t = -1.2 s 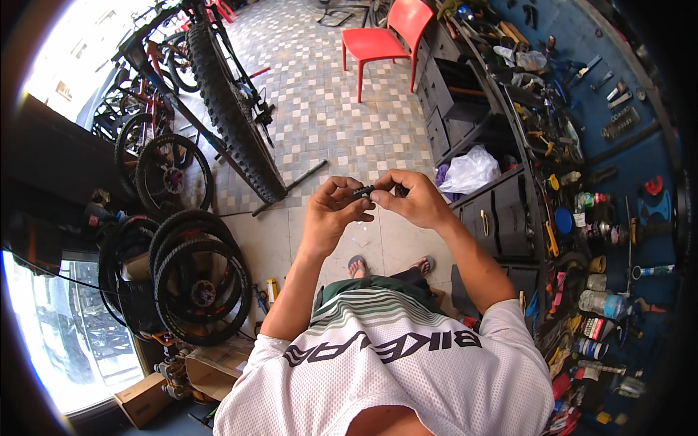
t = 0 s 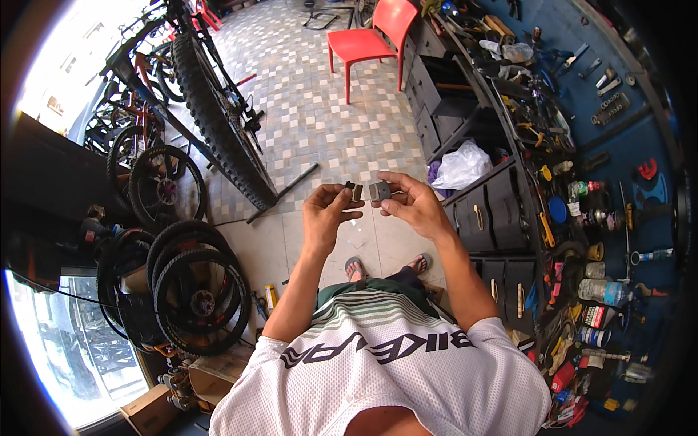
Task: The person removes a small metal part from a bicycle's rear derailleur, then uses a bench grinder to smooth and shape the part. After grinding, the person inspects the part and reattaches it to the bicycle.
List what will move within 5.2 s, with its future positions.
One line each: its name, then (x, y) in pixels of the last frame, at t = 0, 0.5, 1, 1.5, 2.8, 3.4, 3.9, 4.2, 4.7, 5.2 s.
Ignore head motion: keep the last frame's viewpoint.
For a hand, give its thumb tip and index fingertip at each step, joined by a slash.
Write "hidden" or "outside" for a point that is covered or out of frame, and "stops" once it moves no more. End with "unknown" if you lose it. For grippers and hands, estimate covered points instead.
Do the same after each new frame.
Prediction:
black finned brake pad: (353, 191) (356, 196) (359, 201) (358, 210) (386, 199) (386, 187) (377, 185) (374, 186) (367, 189) (343, 193)
black finned brake pad: (380, 191) (372, 196) (368, 203) (366, 211) (400, 193) (396, 189) (387, 185) (384, 187) (377, 190) (353, 192)
left hand: (346, 190)/(347, 190) (352, 195)/(346, 198) (352, 201)/(352, 204) (346, 206)/(351, 213) (385, 213)/(379, 210) (386, 200)/(381, 199) (377, 200)/(372, 198) (374, 201)/(370, 197) (367, 205)/(362, 202) (358, 200)/(339, 196)
right hand: (385, 203)/(379, 179) (375, 213)/(372, 180) (371, 219)/(368, 190) (371, 223)/(366, 197) (400, 214)/(395, 182) (400, 203)/(395, 172) (391, 201)/(385, 168) (387, 201)/(381, 169) (381, 205)/(372, 173) (362, 209)/(358, 177)

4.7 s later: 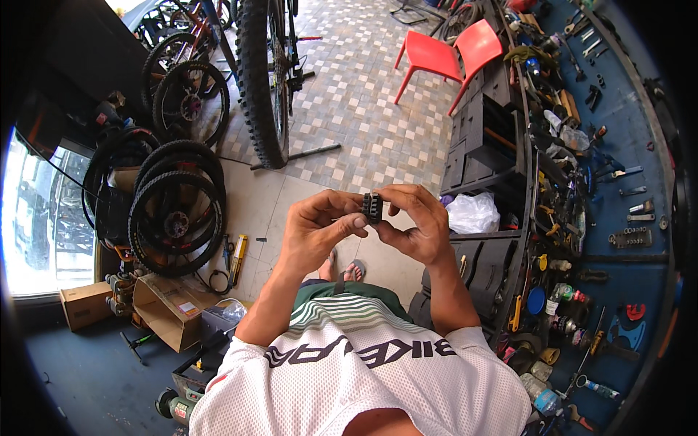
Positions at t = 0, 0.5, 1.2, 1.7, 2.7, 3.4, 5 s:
black finned brake pad: (368, 205) (344, 195) (349, 189) (359, 188) (343, 215) (215, 194) (231, 64)
black finned brake pad: (376, 209) (354, 199) (359, 189) (369, 188) (353, 213) (223, 191) (231, 62)
left hand: (360, 220)/(356, 214) (354, 209)/(339, 196) (338, 205)/(342, 190) (355, 218)/(354, 195) (340, 230)/(336, 213) (215, 204)/(212, 192) (225, 68)/(236, 61)
right hand: (374, 224)/(379, 192) (354, 219)/(365, 187) (356, 211)/(365, 186) (363, 208)/(367, 187) (357, 226)/(350, 206) (225, 200)/(224, 190) (227, 67)/(235, 61)

